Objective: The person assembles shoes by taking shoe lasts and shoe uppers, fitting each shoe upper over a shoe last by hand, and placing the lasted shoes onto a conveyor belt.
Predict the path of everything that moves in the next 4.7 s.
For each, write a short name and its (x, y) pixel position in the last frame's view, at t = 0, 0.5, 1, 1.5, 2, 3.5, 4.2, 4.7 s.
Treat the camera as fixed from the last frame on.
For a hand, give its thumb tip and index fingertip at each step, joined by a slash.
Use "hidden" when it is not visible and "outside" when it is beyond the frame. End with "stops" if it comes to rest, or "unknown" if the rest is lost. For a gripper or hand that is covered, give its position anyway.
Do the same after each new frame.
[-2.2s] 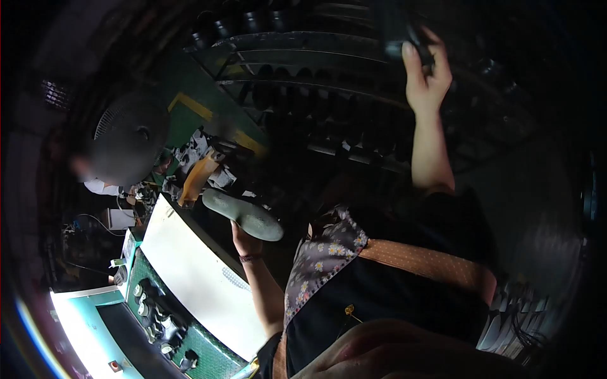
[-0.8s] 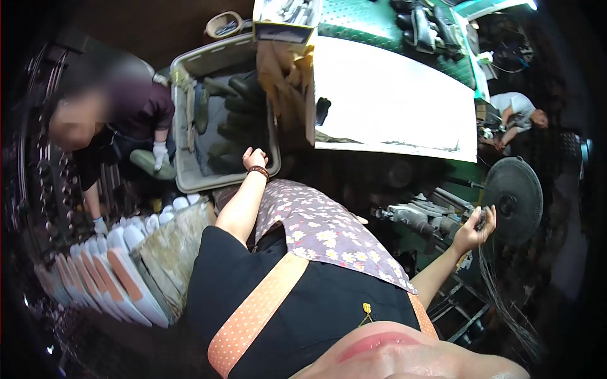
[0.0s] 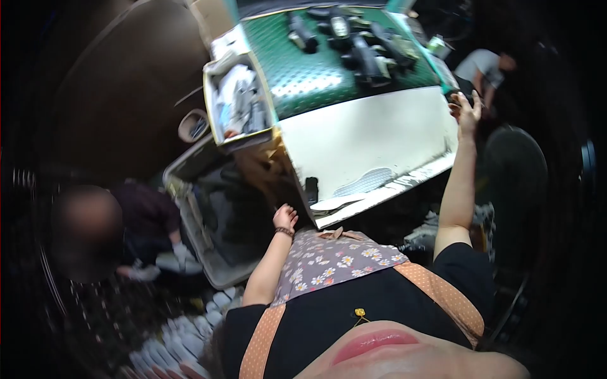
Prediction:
black slip-on shoe: (301, 31) (301, 31) (300, 30) (340, 124) (350, 169) (410, 272) (408, 260) (394, 267)
green shoe last: (297, 40) (297, 40) (302, 45) (341, 144) (362, 192) hidden hidden hidden
left hand: (288, 206)/(287, 203) (292, 178)/(296, 188) (291, 184)/(294, 190) (292, 185)/(293, 188) (342, 202)/(343, 177) (444, 267)/(442, 242) (435, 248)/(432, 229) (424, 257)/(434, 235)
right hand: (459, 93)/(469, 90) (325, 42)/(327, 34) (308, 50)/(310, 32) (350, 147)/(350, 129) (376, 202)/(364, 183) (421, 274)/(417, 263) (428, 252)/(419, 242) (420, 260)/(413, 250)

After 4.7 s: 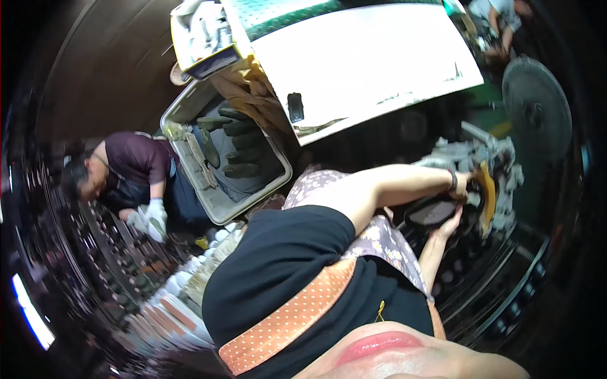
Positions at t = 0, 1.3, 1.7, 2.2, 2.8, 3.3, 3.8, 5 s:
black slip-on shoe: (434, 212) (490, 332) hidden hidden hidden hidden hidden hidden
green shoe last: hidden (441, 163) (458, 173) (308, 147) hidden hidden hidden hidden
black slip-on shoe: hidden hidden hidden hidden hidden outside outside (316, 108)
left hand: (466, 202)/(472, 178) (444, 150)/(440, 163) (429, 184)/(454, 147) (321, 162)/(295, 133) (252, 104)/(234, 95) outside outside (293, 91)/(287, 35)
right hand: (462, 206)/(453, 194) (492, 324)/(489, 331) (500, 288)/(503, 298) (455, 184)/(468, 180) (472, 163)/(467, 170) (481, 175)/(474, 177) (480, 175)/(475, 177) (338, 109)/(311, 111)

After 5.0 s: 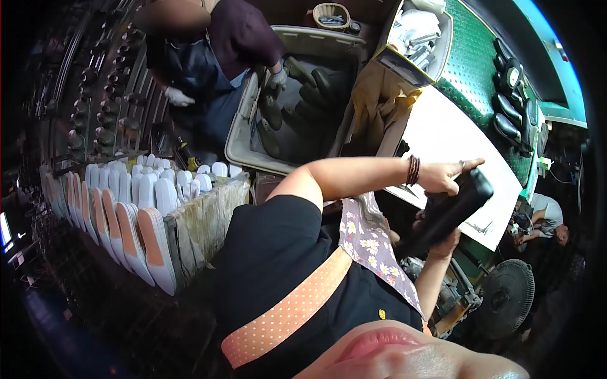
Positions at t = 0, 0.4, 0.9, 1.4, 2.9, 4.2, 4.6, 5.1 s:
black slip-on shoe: (448, 214) (427, 245) (412, 303) (415, 308) (405, 323) hidden hidden hidden
green shoe last: hidden hidden hidden hidden (446, 297) (383, 189) hidden hidden
left hand: (452, 194)/(482, 163) (461, 246)/(462, 224) (438, 322)/(439, 308) (439, 323)/(443, 305) (407, 320)/(406, 315) (376, 173)/(383, 175) (329, 132)/(320, 130) (421, 130)/(411, 128)
right hand: (456, 229)/(436, 203) (438, 249)/(434, 234) (428, 315)/(428, 302) (423, 317)/(423, 305) (406, 326)/(400, 332) (469, 308)/(472, 307) (477, 226)/(480, 224) (475, 169)/(475, 167)

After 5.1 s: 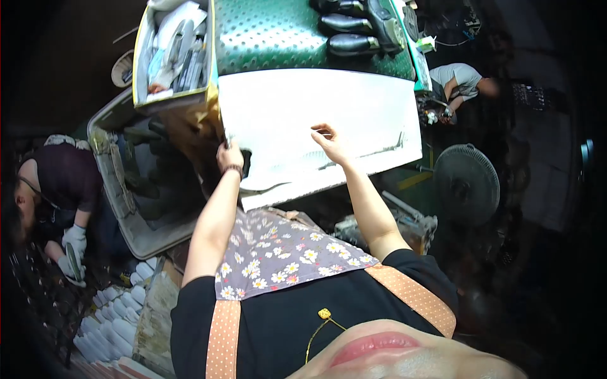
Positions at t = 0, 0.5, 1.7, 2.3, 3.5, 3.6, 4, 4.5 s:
black slip-on shoe: hidden outside (317, 167) (354, 258) (337, 244) (318, 254) (280, 260) (295, 275)
green shoe last: hidden outside (324, 199) hidden hidden (363, 238) (363, 238) (310, 161)
left hand: (231, 137)/(224, 140) (234, 144)/(226, 147) (303, 181)/(318, 166) (372, 251)/(373, 242) (358, 234)/(360, 234) (344, 225)/(339, 242) (287, 253)/(290, 245) (201, 169)/(197, 164)
right hand: (309, 133)/(311, 127) outside (330, 228)/(341, 195) (351, 264)/(358, 254) (335, 251)/(330, 244) (312, 261)/(317, 254) (265, 267)/(264, 268) (290, 271)/(286, 274)

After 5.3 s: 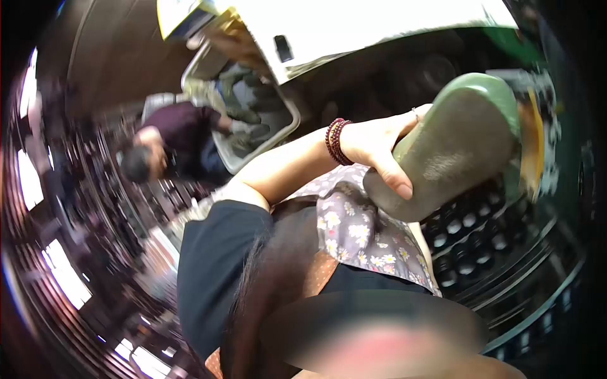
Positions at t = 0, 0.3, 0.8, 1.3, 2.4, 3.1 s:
green shoe last: (446, 147) (287, 164) (217, 151) hidden hidden hidden
left hand: (404, 191)/(443, 136) (300, 159)/(300, 131) (246, 136)/(240, 145) (185, 161)/(191, 155) (252, 75)/(256, 89) (255, 90)/(254, 104)
right hand: (407, 185)/(406, 184) (417, 174)/(416, 173) (336, 113)/(338, 111) (351, 102)/(355, 101) unknown

